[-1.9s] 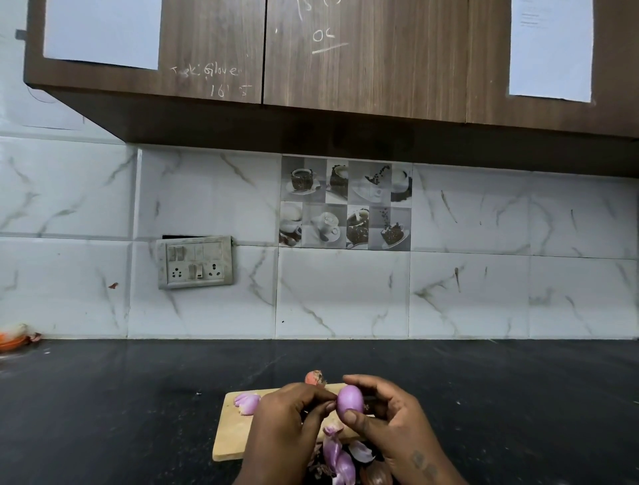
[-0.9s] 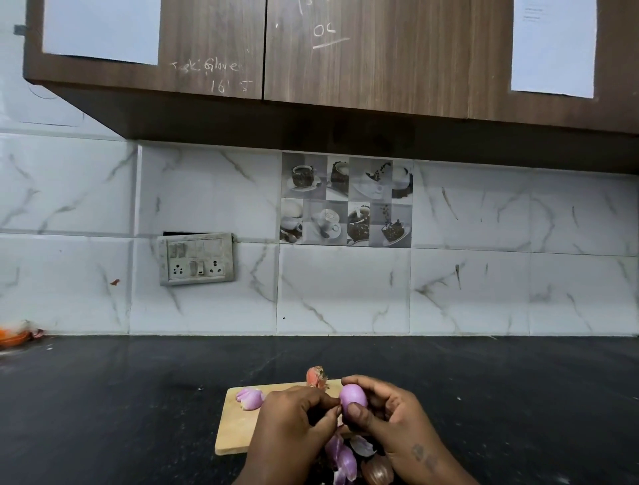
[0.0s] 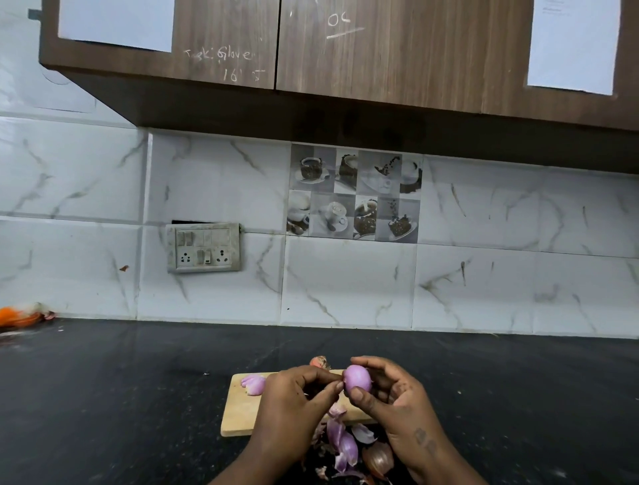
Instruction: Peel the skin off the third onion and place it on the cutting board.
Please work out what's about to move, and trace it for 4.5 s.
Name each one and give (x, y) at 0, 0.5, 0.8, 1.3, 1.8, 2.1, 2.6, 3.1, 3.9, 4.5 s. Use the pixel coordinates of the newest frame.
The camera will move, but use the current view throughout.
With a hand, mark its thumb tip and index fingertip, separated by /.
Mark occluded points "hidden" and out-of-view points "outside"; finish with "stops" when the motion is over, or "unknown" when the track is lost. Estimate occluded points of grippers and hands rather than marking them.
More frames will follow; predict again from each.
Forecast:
right hand: (349, 397)/(354, 366) (348, 417)/(352, 382) (345, 418)/(350, 381) (348, 403)/(351, 367) (347, 408)/(352, 368) (348, 413)/(350, 372) (353, 401)/(357, 358) (350, 405)/(352, 364) (348, 405)/(348, 368) (348, 410)/(348, 371)

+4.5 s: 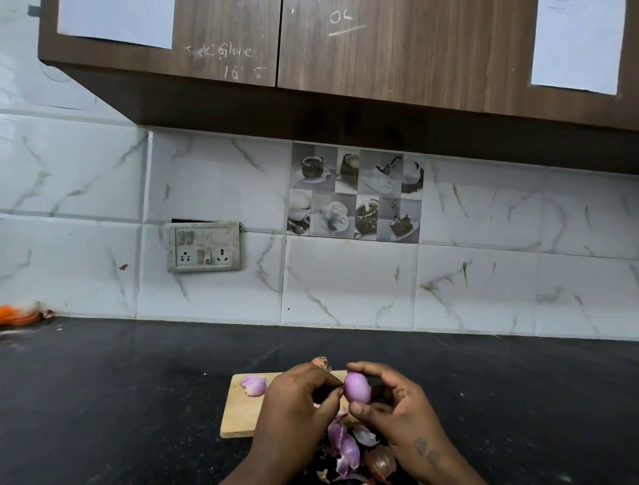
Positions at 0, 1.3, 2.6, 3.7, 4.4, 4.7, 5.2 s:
round purple peeled onion: (357, 388) (358, 384) (356, 389) (356, 395) (356, 392) (357, 389) (364, 375)
left hand: (340, 393)/(342, 392) (335, 383)/(343, 369) (336, 394)/(338, 393) (340, 388)/(349, 382) (335, 384)/(341, 383) (330, 377)/(334, 379) (339, 404)/(345, 399)
right hand: (349, 412)/(349, 372) (352, 408)/(356, 370) (352, 414)/(354, 377) (351, 403)/(351, 365) (342, 422)/(355, 389) (344, 425)/(363, 389) (366, 376)/(365, 364)

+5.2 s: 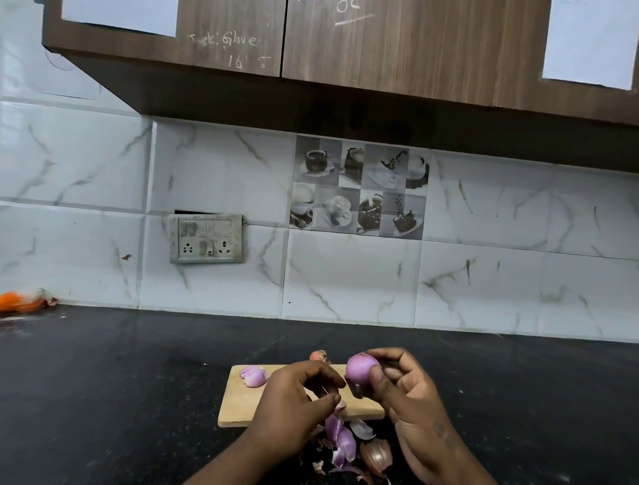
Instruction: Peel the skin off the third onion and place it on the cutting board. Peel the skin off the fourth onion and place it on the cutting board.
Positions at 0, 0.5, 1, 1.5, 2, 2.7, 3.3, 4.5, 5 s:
round purple peeled onion: (362, 369) (309, 356) (276, 372) stops
small reddish-skinned onion: (318, 357) hidden hidden hidden (315, 361) (353, 388) (354, 385) (367, 384) (355, 391)
left hand: (337, 397)/(342, 392) (277, 346)/(275, 363) (234, 349)/(236, 353) (237, 352)/(238, 356) (236, 350)/(238, 353) (358, 390)/(351, 379) (336, 382)/(332, 393) (352, 404)/(349, 411) (357, 402)/(362, 377)
right hand: (364, 370)/(364, 358) (307, 362)/(313, 346) (274, 376)/(276, 358) (280, 364)/(281, 342) (307, 374)/(304, 354) (361, 383)/(352, 377) (345, 402)/(350, 378) (364, 392)/(364, 363) (361, 392)/(354, 374)

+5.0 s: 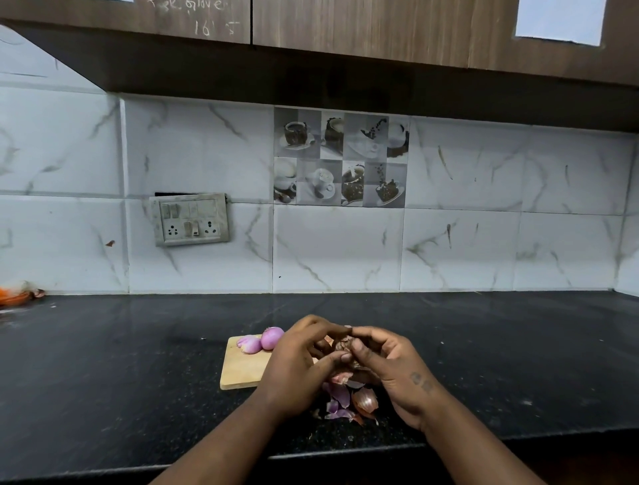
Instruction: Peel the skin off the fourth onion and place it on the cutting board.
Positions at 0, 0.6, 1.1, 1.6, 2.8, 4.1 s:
left hand: (347, 355)/(350, 333) (346, 339)/(337, 338) (338, 333)/(343, 329) (335, 340)/(338, 337) stops
right hand: (349, 346)/(343, 332) (348, 353)/(348, 328) (351, 350)/(349, 327) (342, 355)/(345, 332) (345, 350)/(335, 333) (340, 361)/(352, 339)

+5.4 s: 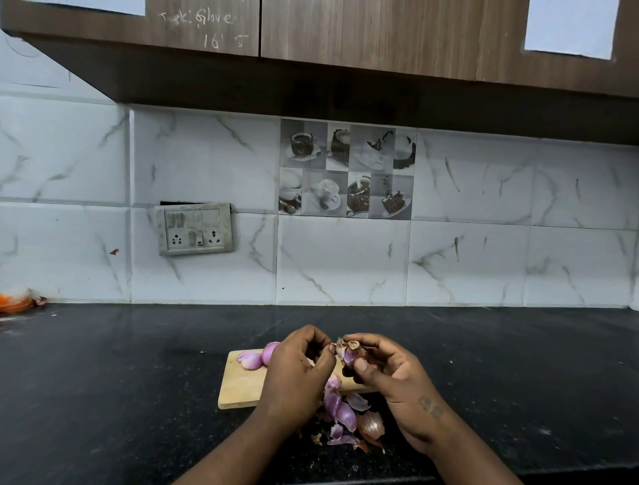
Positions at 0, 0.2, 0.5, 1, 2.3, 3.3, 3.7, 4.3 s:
small reddish-skinned onion: (351, 353) (351, 353) (348, 354) (352, 358) (345, 358) (371, 347) (361, 363) (364, 370)
left hand: (329, 347)/(332, 356) (329, 346)/(331, 355) (348, 355)/(347, 348) (339, 356)/(343, 357) (326, 348)/(336, 350) (337, 381)/(357, 375) (358, 380)/(369, 345) (367, 383)/(358, 374)
right hand: (350, 365)/(347, 345) (354, 363)/(347, 343) (354, 362)/(354, 347) (346, 369)/(353, 353) (358, 365)/(362, 356) (380, 351)/(385, 343) (369, 358)/(370, 350) (364, 363)/(363, 358)

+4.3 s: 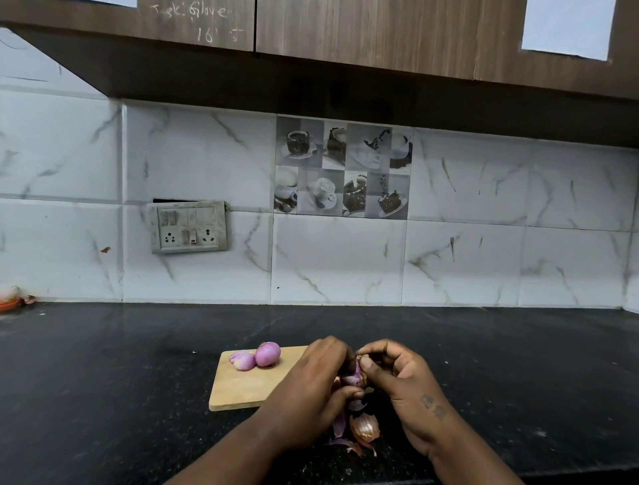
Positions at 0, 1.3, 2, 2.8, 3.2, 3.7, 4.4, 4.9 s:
small reddish-skinned onion: (358, 371) (358, 360) (359, 365) (355, 370) (361, 363) (351, 361) (358, 362) (357, 358)
left hand: (361, 384)/(352, 375) (343, 367)/(346, 366) (361, 389)/(366, 356) (357, 381)/(346, 370) (344, 380)/(345, 377) (354, 374)/(348, 361) (350, 376)/(347, 370) (349, 367)/(346, 368)

